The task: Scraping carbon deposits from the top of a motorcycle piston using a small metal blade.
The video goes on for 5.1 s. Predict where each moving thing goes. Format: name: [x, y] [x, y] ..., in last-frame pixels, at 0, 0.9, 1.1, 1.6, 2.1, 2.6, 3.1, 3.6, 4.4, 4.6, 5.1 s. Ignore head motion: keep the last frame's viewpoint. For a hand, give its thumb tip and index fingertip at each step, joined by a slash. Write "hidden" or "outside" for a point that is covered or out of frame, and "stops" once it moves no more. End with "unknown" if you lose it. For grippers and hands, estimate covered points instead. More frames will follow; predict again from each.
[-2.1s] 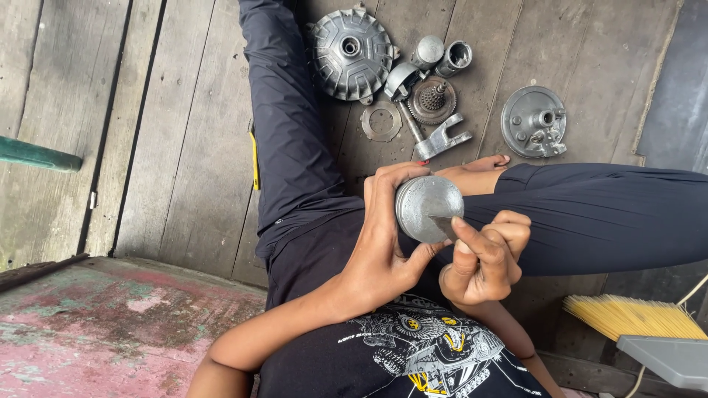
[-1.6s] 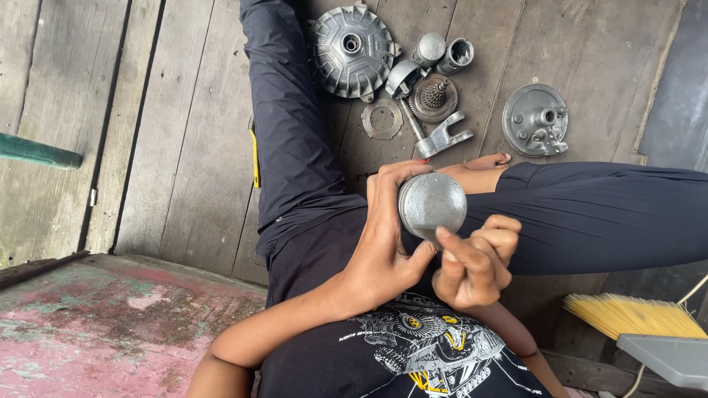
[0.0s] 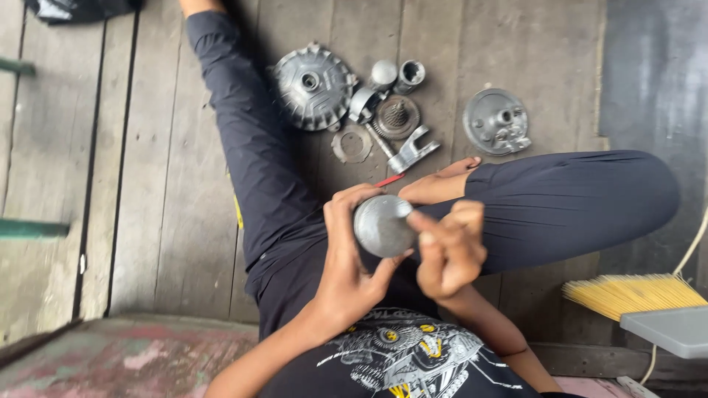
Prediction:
silver motorcycle piston: [385, 226] [384, 224] [384, 225] [386, 224] [388, 225] [387, 226] [393, 233] [392, 235] [390, 235] [393, 254] [394, 257]
small metal blade: [403, 224] [403, 231] [408, 221] [409, 219] [413, 212] [412, 219] [429, 214] [424, 236] [424, 233] [455, 236] [459, 226]
left hand: [406, 249]/[375, 192] [401, 246]/[374, 188] [404, 247]/[375, 190] [407, 247]/[375, 190] [408, 250]/[379, 191] [407, 250]/[378, 192] [417, 261]/[385, 195] [415, 261]/[383, 195] [415, 265]/[384, 194] [417, 292]/[396, 212] [419, 298]/[403, 214]
right hand: [425, 236]/[411, 216] [418, 242]/[408, 226] [426, 231]/[414, 215] [429, 229]/[416, 210] [433, 224]/[422, 206] [431, 229]/[420, 210] [446, 222]/[436, 205] [443, 245]/[435, 239] [444, 242]/[435, 228] [470, 242]/[466, 227] [452, 242]/[473, 203]

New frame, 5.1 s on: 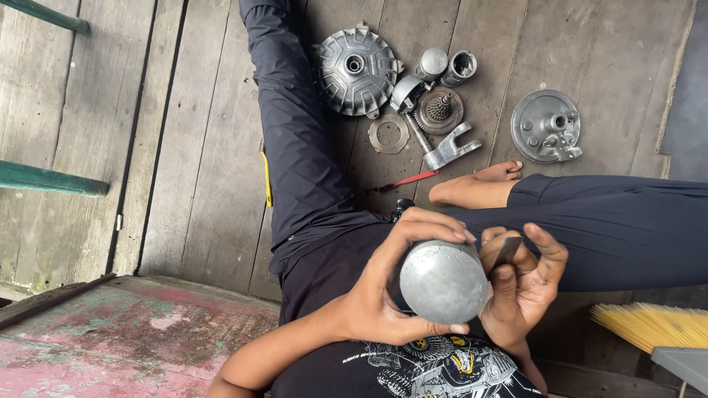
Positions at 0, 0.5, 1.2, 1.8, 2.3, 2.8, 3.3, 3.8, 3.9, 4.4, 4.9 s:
silver motorcycle piston: [444, 282] [417, 236] [414, 243] [406, 242] [403, 235] [400, 232] [399, 230] stops
small metal blade: [508, 251] [480, 270] [434, 260] [428, 254] [428, 243] [428, 237] [428, 238] [427, 235] [410, 251] [409, 252] [424, 244]
left hand: [466, 328]/[459, 238] [445, 265]/[413, 193] [433, 258]/[410, 204] [429, 248]/[399, 206] [430, 247]/[412, 206] [429, 243]/[407, 203] [430, 239]/[404, 200] [429, 239]/[404, 200] stops
right hand: [498, 267]/[527, 228] [487, 283]/[488, 259] [446, 269]/[451, 261] [440, 263]/[442, 259] [437, 250]/[441, 246] [436, 247]/[442, 238] [438, 248]/[443, 239] [437, 246]/[442, 236] [422, 258]/[423, 254] [420, 259]/[422, 256] [433, 253]/[438, 247]

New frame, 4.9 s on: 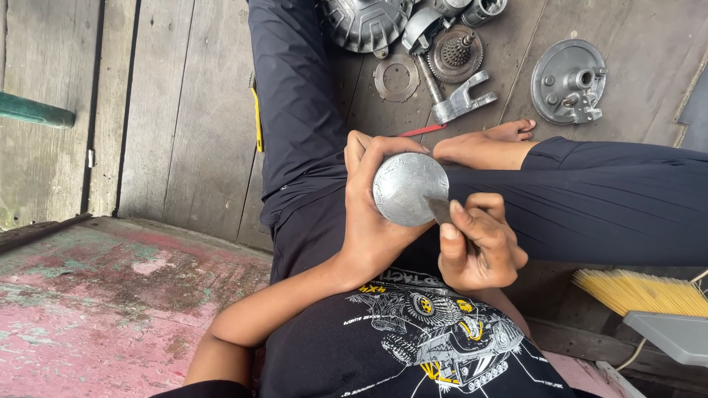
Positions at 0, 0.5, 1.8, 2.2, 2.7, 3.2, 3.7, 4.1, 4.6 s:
small metal blade: [439, 209] [424, 213] [446, 195] [434, 203] [440, 200] [443, 199] [445, 197] [423, 208] [418, 210]
right hand: [448, 219]/[456, 213] [437, 222]/[441, 218] [452, 211]/[461, 198] [447, 215]/[455, 205] [450, 215]/[458, 207] [453, 215]/[460, 204] [453, 210]/[457, 198] [436, 218]/[436, 212] [429, 220]/[432, 214]

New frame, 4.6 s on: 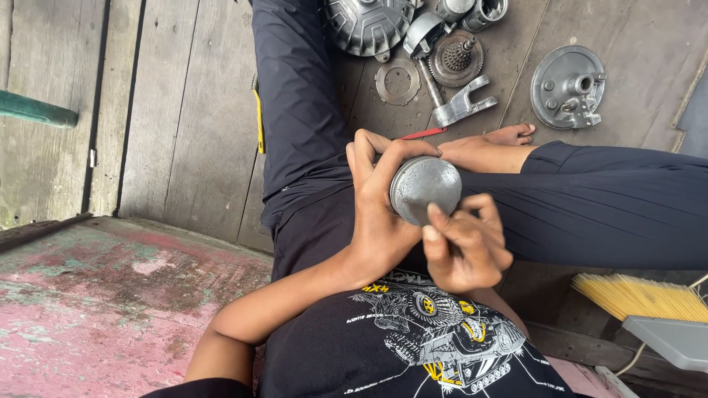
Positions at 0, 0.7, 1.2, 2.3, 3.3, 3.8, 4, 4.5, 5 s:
small metal blade: [419, 212] [433, 206] [421, 212] [443, 195] [446, 193] [449, 188] [440, 194] stops
right hand: [431, 221]/[434, 216] [442, 219]/[445, 212] [433, 222]/[434, 218] [453, 210]/[455, 199] [455, 205]/[459, 196] [458, 202]/[462, 190] [448, 206]/[450, 195] [458, 203]/[461, 189] [454, 205]/[456, 195]

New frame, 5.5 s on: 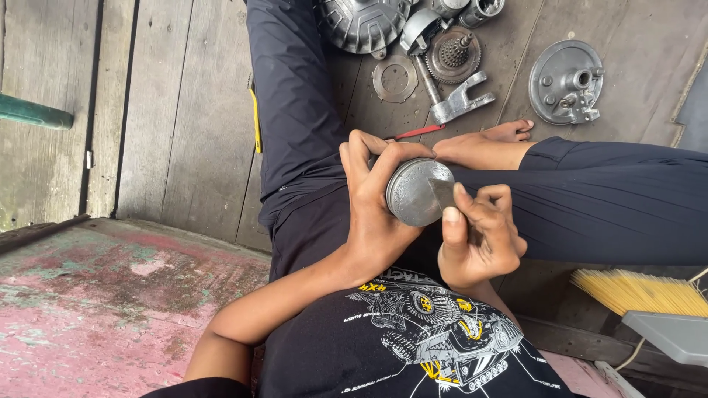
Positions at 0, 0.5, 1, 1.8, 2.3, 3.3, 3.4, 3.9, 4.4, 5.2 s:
small metal blade: [442, 191] [447, 188] [442, 192] [412, 214] [416, 212] [444, 191] [432, 203] [425, 202] [429, 199] [432, 197]
right hand: [453, 205]/[457, 195] [455, 203]/[460, 192] [452, 206]/[455, 192] [424, 224]/[426, 218] [431, 222]/[432, 219] [452, 209]/[452, 197] [444, 213]/[443, 203] [438, 212]/[438, 207] [441, 210]/[441, 204] [445, 210]/[446, 202]

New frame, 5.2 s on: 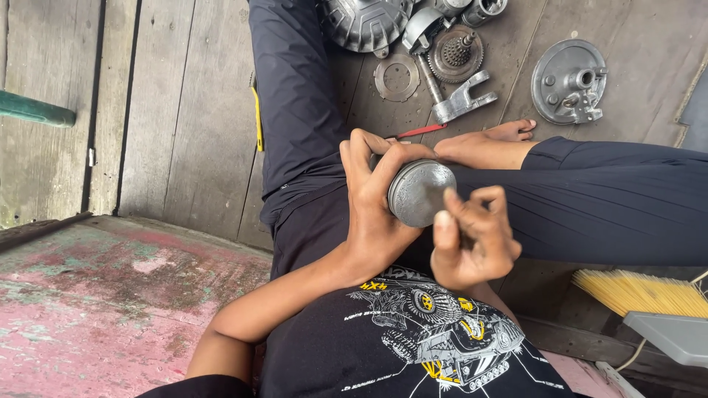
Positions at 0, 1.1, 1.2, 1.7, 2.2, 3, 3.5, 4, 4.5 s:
silver motorcycle piston: [421, 192] [424, 193] [425, 194] [426, 196] [427, 194] [428, 193] [433, 199] [444, 216] [438, 214]
small metal blade: [435, 197] [428, 205] [445, 192] [447, 195] [443, 199] [423, 208] [465, 200] [510, 191] [470, 143]
left hand: [444, 194]/[432, 155] [443, 194]/[434, 155] [443, 195]/[436, 155] [446, 198]/[438, 156] [447, 199]/[440, 158] [455, 202]/[443, 158] [459, 202]/[452, 166] [477, 211]/[467, 182] [458, 225]/[463, 182]
right hand: [448, 210]/[449, 202] [441, 214]/[441, 209] [457, 206]/[457, 194] [457, 208]/[461, 196] [453, 211]/[456, 199] [439, 220]/[438, 215] [477, 215]/[483, 204] [516, 207]/[518, 185] [477, 155]/[470, 134]

